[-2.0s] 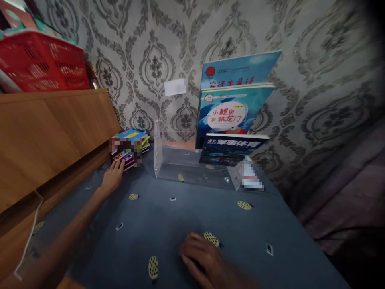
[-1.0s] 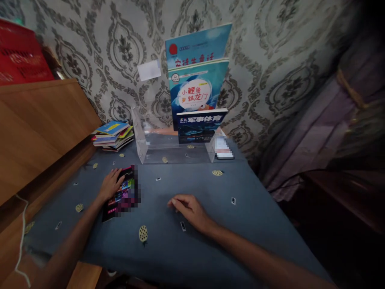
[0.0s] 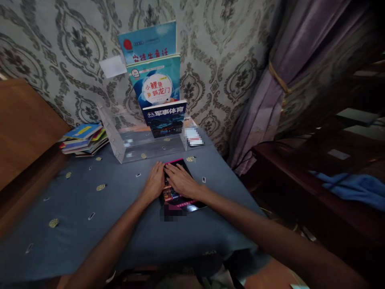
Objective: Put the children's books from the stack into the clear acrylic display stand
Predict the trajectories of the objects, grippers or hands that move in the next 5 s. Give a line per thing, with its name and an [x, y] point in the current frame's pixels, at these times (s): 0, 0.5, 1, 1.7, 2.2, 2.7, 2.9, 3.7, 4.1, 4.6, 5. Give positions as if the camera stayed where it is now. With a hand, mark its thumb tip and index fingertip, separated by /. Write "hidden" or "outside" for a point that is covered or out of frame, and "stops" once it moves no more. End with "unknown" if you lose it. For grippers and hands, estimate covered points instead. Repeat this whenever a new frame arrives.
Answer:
magenta and black children's book: [179, 186] [176, 184] [177, 183] [175, 185] [175, 185] [175, 182] [175, 182] [174, 180] [174, 178] [175, 180] [164, 184]
left hand: [161, 174]/[166, 165] [162, 169]/[167, 163] [164, 170]/[170, 164] [176, 165]/[184, 160] [177, 168]/[187, 166] [190, 200]/[202, 200] [197, 212]/[204, 206] [191, 201]/[201, 198] [184, 189]/[186, 180] [159, 170]/[163, 163] [160, 166]/[162, 164]
right hand: [168, 178]/[162, 170] [179, 166]/[174, 159] [186, 160]/[179, 157] [189, 159]/[181, 153] [187, 161]/[181, 155] [186, 160]/[181, 156] [186, 161]/[180, 156] [185, 164]/[178, 159] [184, 165]/[177, 161] [180, 164]/[175, 160] [181, 160]/[178, 157]

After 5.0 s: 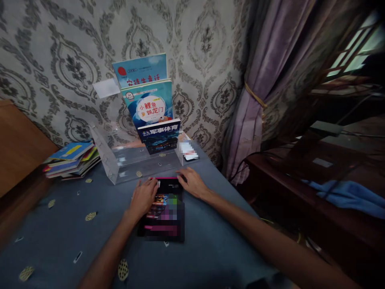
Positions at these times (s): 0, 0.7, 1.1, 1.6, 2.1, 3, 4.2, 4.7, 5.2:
magenta and black children's book: [162, 206] [150, 209] [151, 209] [150, 209] [157, 205] [169, 196] stops
left hand: [157, 185]/[159, 182] [173, 199]/[169, 195] [172, 196]/[169, 198] [171, 197]/[168, 196] [151, 188]/[150, 187] [147, 185]/[151, 182] [186, 223]/[183, 207] [183, 215]/[183, 209] [183, 216]/[184, 210]
right hand: [178, 177]/[175, 174] [179, 180]/[173, 179] [181, 176]/[175, 175] [176, 186]/[169, 186] [176, 182]/[169, 180] [164, 187]/[160, 182] [180, 188]/[175, 195] [182, 191]/[179, 199] [182, 193]/[177, 196]

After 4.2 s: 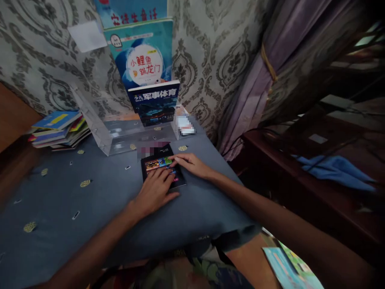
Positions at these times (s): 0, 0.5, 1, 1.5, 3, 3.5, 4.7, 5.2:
magenta and black children's book: [161, 167] [162, 166] [163, 165] [162, 169] [162, 167] [165, 172] [165, 174] [164, 171]
left hand: [177, 190]/[175, 177] [175, 183]/[175, 178] [175, 184]/[176, 178] [158, 169]/[162, 165] [144, 163]/[145, 154] [141, 162]/[145, 156] [154, 163]/[158, 156] [181, 193]/[189, 184]
right hand: [174, 159]/[169, 166] [176, 161]/[173, 169] [176, 164]/[170, 166] [166, 153]/[162, 147] [168, 154]/[163, 149] [169, 154]/[164, 152] [175, 154]/[165, 150] [171, 154]/[165, 150]

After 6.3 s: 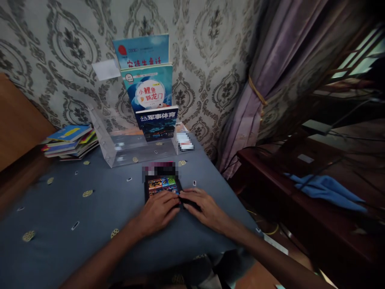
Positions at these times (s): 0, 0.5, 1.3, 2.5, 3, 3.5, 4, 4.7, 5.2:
left hand: [177, 208]/[181, 201] [156, 181]/[152, 168] [148, 170]/[148, 169] [153, 200]/[160, 189] [153, 209]/[163, 198] [156, 214]/[165, 197] [148, 189]/[151, 176] [168, 190]/[171, 181] [181, 202]/[187, 193]
right hand: [185, 204]/[177, 196] [173, 188]/[168, 181] [176, 179]/[171, 167] [182, 184]/[173, 182] [147, 183]/[140, 177] [172, 175]/[167, 166] [172, 177]/[167, 168] [173, 168]/[169, 162] [174, 167]/[170, 160]

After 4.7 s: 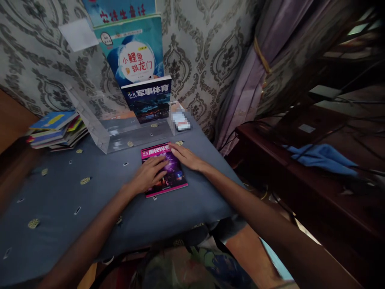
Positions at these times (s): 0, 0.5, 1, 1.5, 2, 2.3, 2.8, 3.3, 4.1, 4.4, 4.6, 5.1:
left hand: [166, 172]/[169, 162] [180, 182]/[185, 173] [183, 195]/[193, 187] [185, 192]/[190, 180] [184, 189]/[187, 180] stops

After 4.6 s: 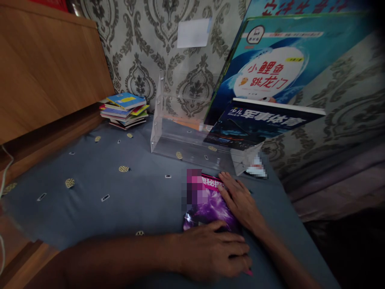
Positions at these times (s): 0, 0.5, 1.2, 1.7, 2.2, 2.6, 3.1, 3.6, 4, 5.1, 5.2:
magenta and black children's book: [211, 209] [210, 210] [211, 210] [213, 213] [212, 211] [214, 211] [237, 193] [237, 195] [237, 192] [262, 113] [260, 111]
left hand: [240, 273]/[246, 262] [241, 276]/[247, 262] [240, 278]/[250, 272] [202, 196]/[203, 181] [199, 184]/[193, 170] [200, 172]/[201, 177] [226, 145]/[231, 150] [212, 155]/[217, 163] [212, 188]/[212, 174] [225, 115]/[232, 97] [221, 117]/[228, 101]
right hand: [220, 187]/[215, 174] [219, 187]/[214, 173] [225, 208]/[219, 190] [230, 219]/[225, 199] [230, 219]/[227, 199] [232, 219]/[235, 192] [274, 185]/[258, 164] [289, 207]/[273, 187] [281, 213]/[271, 207] [303, 118]/[295, 109] [292, 120]/[285, 112]

